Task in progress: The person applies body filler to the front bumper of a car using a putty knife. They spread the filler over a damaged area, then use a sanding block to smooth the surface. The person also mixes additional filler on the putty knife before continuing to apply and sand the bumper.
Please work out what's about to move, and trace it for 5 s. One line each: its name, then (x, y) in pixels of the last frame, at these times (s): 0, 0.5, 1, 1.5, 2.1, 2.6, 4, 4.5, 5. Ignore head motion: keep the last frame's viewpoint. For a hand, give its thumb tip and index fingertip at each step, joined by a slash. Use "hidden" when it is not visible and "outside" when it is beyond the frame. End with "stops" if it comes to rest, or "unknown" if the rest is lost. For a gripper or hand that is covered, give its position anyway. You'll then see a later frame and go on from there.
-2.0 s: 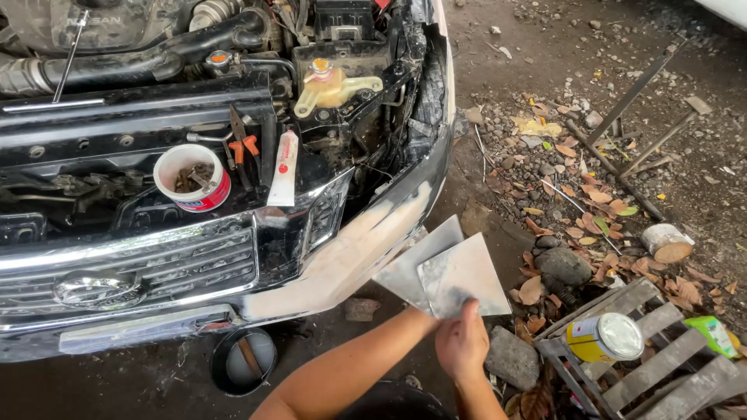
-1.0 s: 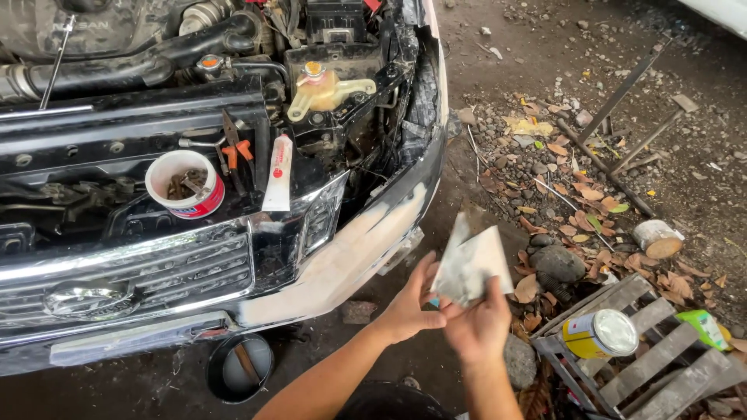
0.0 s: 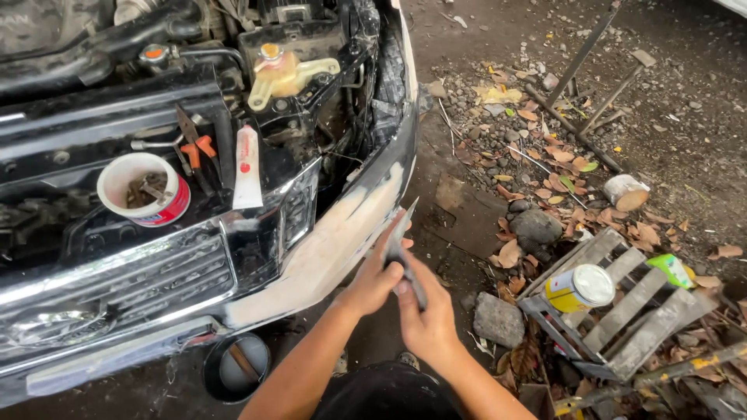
large gray metal filler spreader: (400, 230) (412, 239) (400, 226) (372, 259) (407, 273) (431, 308) (527, 290) (490, 278) (470, 256)
smaller pink-stained metal spreader: (410, 275) (383, 304) (377, 256) (418, 261) (414, 316) (441, 339) hidden hidden (469, 293)
left hand: (394, 277)/(405, 218) (415, 264)/(417, 223) (397, 259)/(396, 220) (373, 280)/(382, 252) (387, 271)/(388, 266) (444, 292)/(445, 284) (452, 285)/(450, 286) (478, 296)/(494, 247) (478, 276)/(481, 231)
right hand: (402, 279)/(404, 248) (408, 280)/(397, 254) (412, 253)/(411, 217) (449, 245)/(471, 216) (423, 296)/(428, 296) (437, 314)/(445, 318) (548, 309)/(531, 302) (501, 293)/(473, 275) (464, 311)/(472, 293)

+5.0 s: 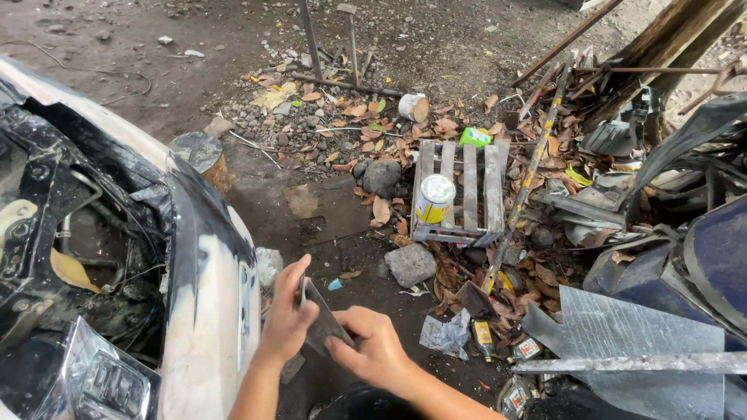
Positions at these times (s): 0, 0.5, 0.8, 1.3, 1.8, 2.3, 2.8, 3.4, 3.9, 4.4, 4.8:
large gray metal filler spreader: (303, 292) (307, 273) (297, 280) (317, 333) (285, 315) (300, 347) (357, 344) (297, 251) (292, 288) (244, 330) (228, 333)
smaller pink-stained metal spreader: (326, 323) (317, 318) (303, 329) (360, 264) (339, 332) (336, 355) (354, 319) (331, 258) (326, 296) (243, 368) (256, 387)
left hand: (317, 308)/(301, 258) (305, 294)/(310, 256) (275, 295)/(304, 258) (319, 338)/(331, 311) (288, 324)/(287, 303) (298, 332)/(300, 314) (295, 342)/(297, 339) (334, 331)/(352, 327) (298, 322)/(255, 284) (206, 340)/(241, 289) (232, 365)/(233, 298)
right hand: (332, 344)/(329, 320) (326, 320)/(316, 293) (297, 343)/(290, 312) (372, 261)/(385, 237) (341, 335)/(337, 327) (337, 352)/(336, 340) (366, 325)/(362, 319) (351, 265)/(344, 276) (339, 297)/(326, 297) (256, 395)/(255, 335) (258, 388)/(244, 355)

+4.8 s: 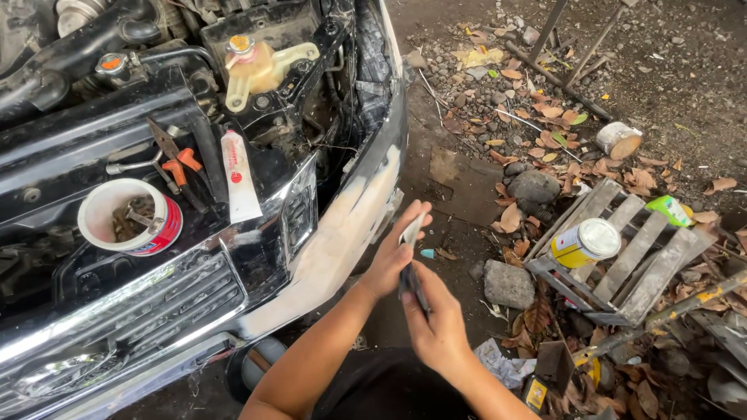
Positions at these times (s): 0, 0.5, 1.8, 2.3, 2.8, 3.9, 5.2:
large gray metal filler spreader: (412, 231) (420, 268) (486, 303) (548, 256) (514, 287) (590, 196) (645, 162)
smaller pink-stained metal spreader: (414, 286) (475, 241) (488, 287) (568, 268) (586, 265) (617, 187) (652, 193)
left hand: (413, 256)/(421, 207) (426, 272)/(440, 252) (456, 266)/(455, 267) (560, 262)/(562, 261) (534, 260)/(529, 281) (592, 193)/(580, 179) (645, 170)/(640, 175)
right hand: (415, 287)/(418, 255) (503, 241)/(545, 214) (503, 300)/(500, 302) (606, 268)/(583, 262) (608, 281)/(597, 281) (633, 194)/(628, 188) (675, 193)/(654, 190)

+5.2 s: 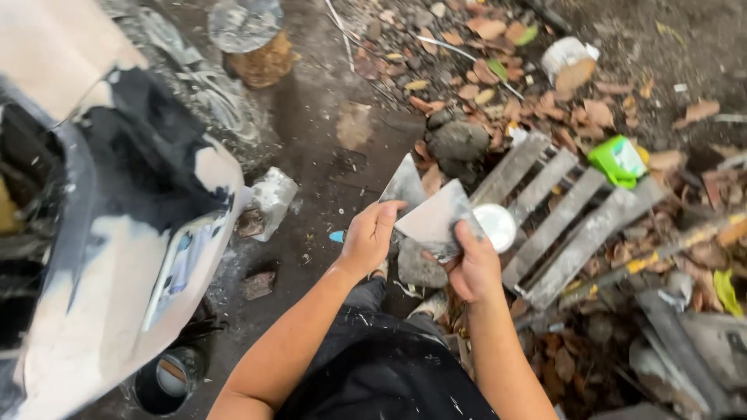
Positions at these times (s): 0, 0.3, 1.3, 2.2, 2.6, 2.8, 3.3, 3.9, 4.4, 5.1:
large gray metal filler spreader: (403, 190) (448, 254) (460, 230) (444, 250) (435, 271) (426, 265) (409, 256) (416, 240) (418, 214) (453, 211)
smaller pink-stained metal spreader: (440, 222) (500, 258) (491, 229) (490, 262) (459, 263) (455, 258) (459, 228) (445, 215) (459, 217) (465, 239)
round metal can lid: (493, 228) (493, 228) (484, 198) (511, 236) (486, 232) stops
left hand: (393, 208)/(401, 207) (438, 251)/(434, 249) (464, 214)/(462, 201) (450, 230)/(450, 234) (450, 249)/(445, 253) (442, 241)/(442, 246) (416, 234)/(422, 244) (421, 218)/(430, 229) (412, 201)/(416, 203) (446, 200)/(451, 199)
right hand: (464, 224)/(450, 213) (508, 258)/(514, 247) (500, 209)/(503, 210) (508, 260)/(507, 262) (470, 263)/(472, 256) (461, 262)/(463, 248) (463, 235)/(467, 224) (449, 219)/(448, 213) (462, 230)/(462, 217) (471, 249)/(475, 240)

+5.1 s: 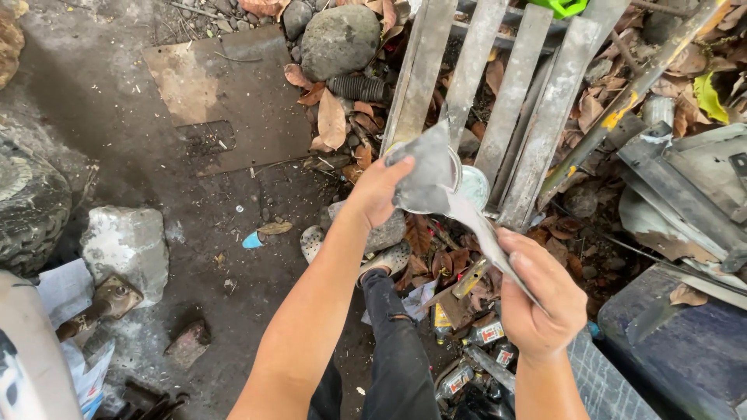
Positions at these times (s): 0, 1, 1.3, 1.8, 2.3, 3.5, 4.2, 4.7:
large gray metal filler spreader: (425, 171) (417, 199) (431, 201) (438, 181) (430, 207) (376, 221) (390, 261) outside
smaller pink-stained metal spreader: (488, 241) (477, 185) (476, 185) (486, 212) (508, 191) (365, 162) (375, 191) (534, 279)
round metal can lid: (470, 188) (470, 188) (470, 188) (470, 188) (470, 188) (488, 184) (451, 187) hidden
left hand: (408, 159)/(414, 151) (400, 175)/(409, 157) (412, 174)/(424, 161) (412, 166)/(418, 154) (393, 172)/(406, 148) (357, 210)/(365, 194) (357, 243)/(366, 219) (437, 413)/(458, 399)
right hand: (505, 256)/(512, 241) (466, 212)/(466, 198) (450, 210)/(471, 198) (530, 276)/(521, 219) (530, 200)/(501, 171) (485, 221)/(481, 224) (459, 220)/(453, 232) (598, 249)/(519, 229)

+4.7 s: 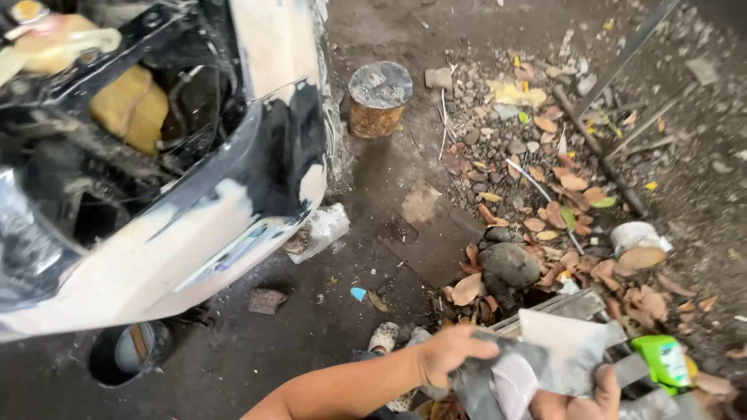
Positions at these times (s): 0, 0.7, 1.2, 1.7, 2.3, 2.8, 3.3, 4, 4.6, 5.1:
large gray metal filler spreader: (496, 383) (293, 345) outside outside outside outside outside outside outside outside
smaller pink-stained metal spreader: (563, 350) outside outside outside outside outside outside outside outside outside
left hand: (497, 352)/(507, 358) (246, 346)/(260, 320) outside outside outside outside outside outside outside outside
right hand: (605, 349)/(569, 321) outside/(322, 406) outside outside outside outside outside outside outside outside

